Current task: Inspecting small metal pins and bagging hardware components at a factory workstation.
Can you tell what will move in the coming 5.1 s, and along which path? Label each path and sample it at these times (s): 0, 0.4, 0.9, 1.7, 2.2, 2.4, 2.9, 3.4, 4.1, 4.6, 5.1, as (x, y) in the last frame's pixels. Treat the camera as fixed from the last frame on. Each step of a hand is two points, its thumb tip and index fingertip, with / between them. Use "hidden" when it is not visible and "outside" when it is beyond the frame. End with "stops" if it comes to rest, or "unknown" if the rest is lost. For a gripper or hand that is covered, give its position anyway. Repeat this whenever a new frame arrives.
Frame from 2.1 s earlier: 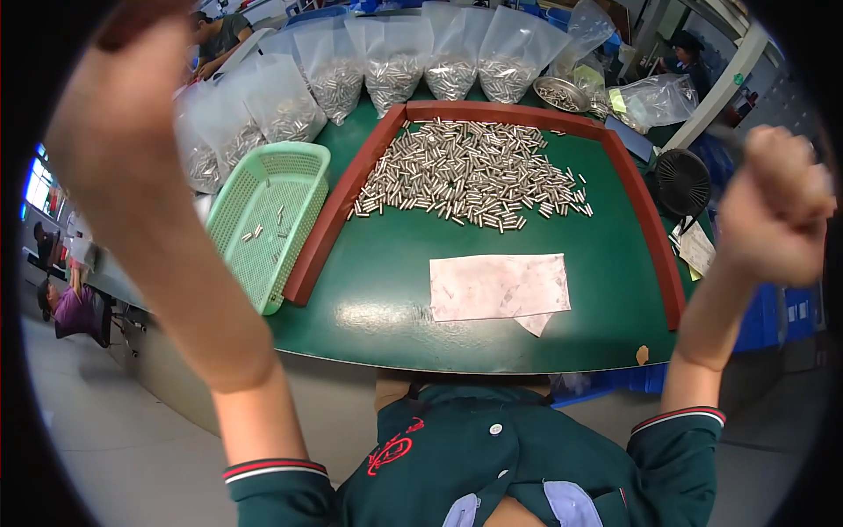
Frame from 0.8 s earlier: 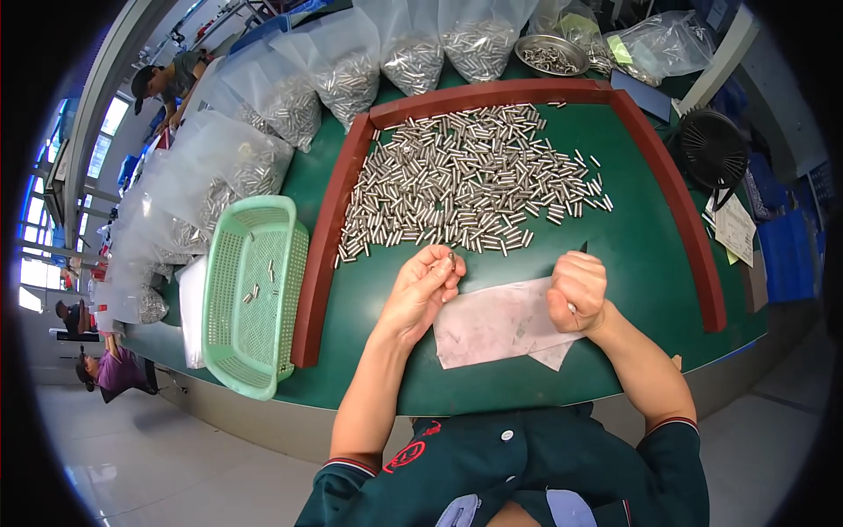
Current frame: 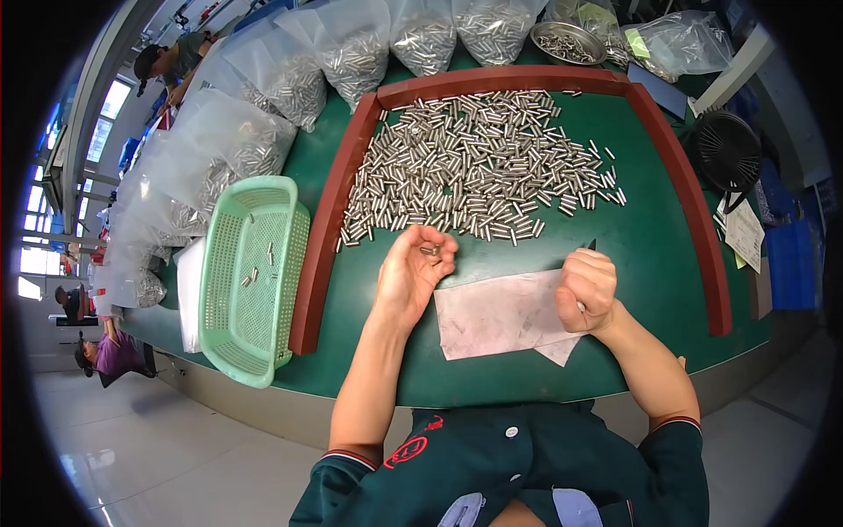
small bunch of metal pins: (429, 252) (443, 242) (461, 229) (454, 230) (449, 231) (450, 229) (416, 237) (431, 234) (454, 230) (448, 227) hidden
left hand: (419, 226)/(437, 237) (454, 235)/(438, 231) (452, 232)/(459, 224) (437, 228)/(426, 228) (439, 233)/(444, 229) (441, 230)/(449, 225) (441, 218)/(438, 231) (446, 227)/(438, 228) (438, 229)/(441, 232) (440, 224)/(455, 221) (479, 238)/(460, 237)

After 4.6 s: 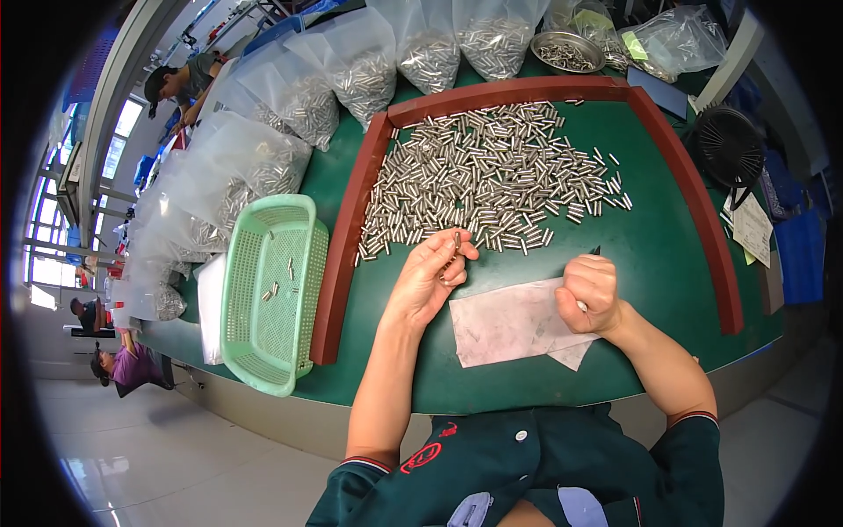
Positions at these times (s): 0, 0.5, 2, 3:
left hand: (449, 239)/(464, 236) (487, 250)/(470, 250) (444, 230)/(448, 251) (460, 236)/(466, 232)

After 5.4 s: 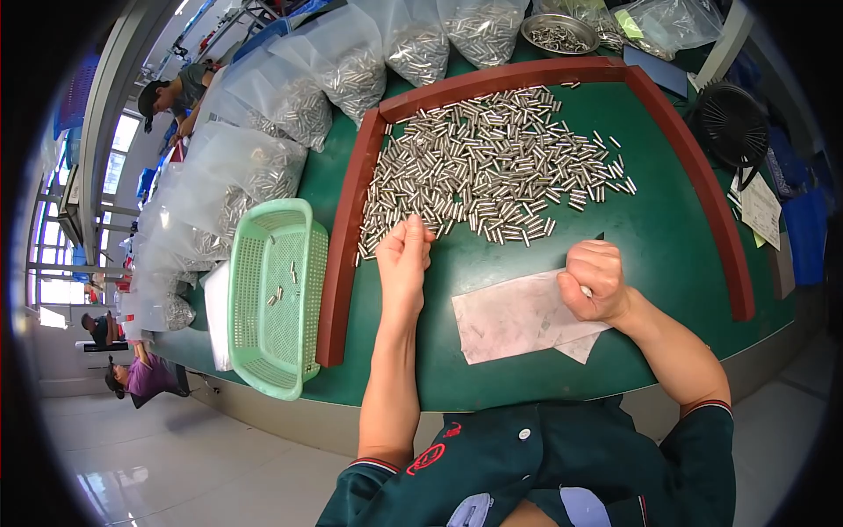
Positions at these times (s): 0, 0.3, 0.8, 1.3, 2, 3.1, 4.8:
small bunch of metal pins: hidden hidden hidden (439, 252) (436, 250) (460, 262) (294, 275)
left hand: (412, 220)/(425, 239) (461, 234)/(449, 233) (449, 229)/(457, 225) (430, 219)/(447, 225) (454, 232)/(441, 236) (467, 240)/(480, 237) (426, 249)/(419, 244)

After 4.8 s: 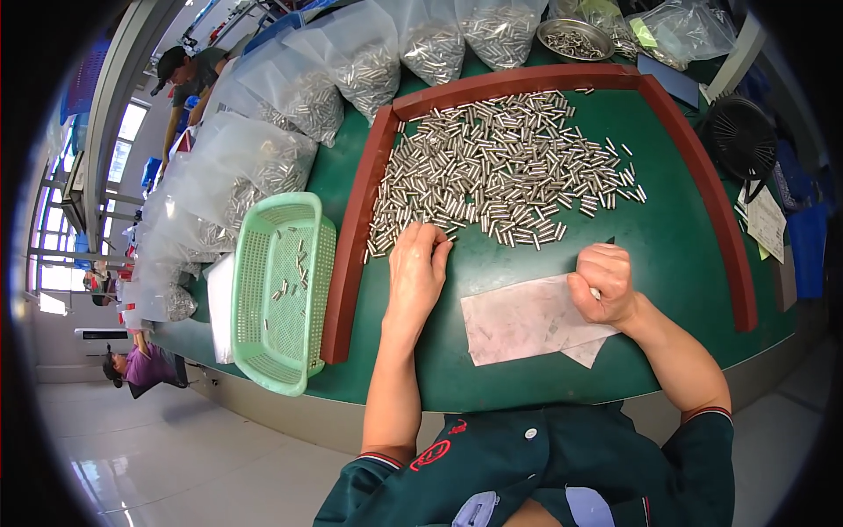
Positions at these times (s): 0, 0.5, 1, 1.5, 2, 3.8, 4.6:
slim metal hand tool: hidden (610, 242) (612, 243) (615, 242) (617, 241) (591, 267) (584, 269)
small metal pin: hidden hidden (457, 227) (460, 226) (469, 228) hidden (563, 280)
left hand: (443, 246)/(436, 242) (455, 243)/(464, 235) (450, 239)/(439, 235) (446, 228)/(450, 224) (459, 230)/(467, 219) unknown

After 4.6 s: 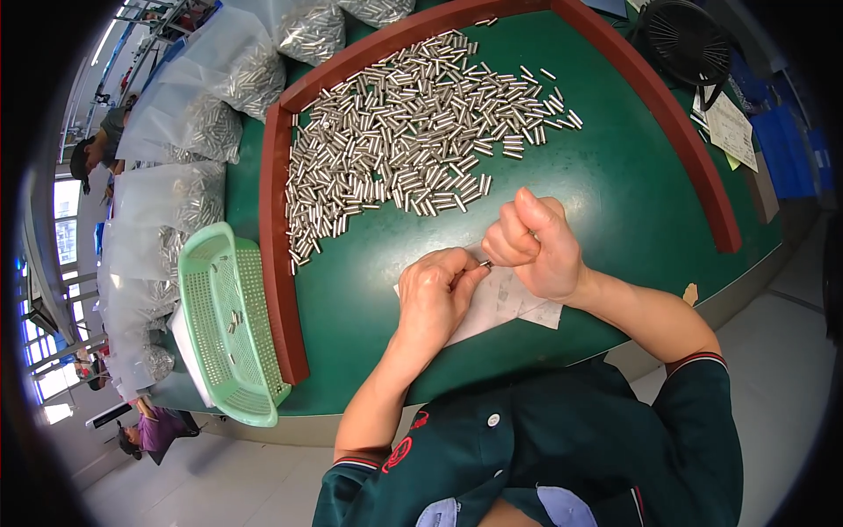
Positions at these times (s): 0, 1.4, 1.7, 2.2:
slim metal hand tool: (493, 261) hidden (448, 310) (466, 295)
small metal pin: hidden (349, 234) (340, 257) (431, 274)
left hand: (477, 272)/(464, 277) (343, 246)/(334, 247) (331, 263)/(340, 249) (417, 277)/(421, 275)

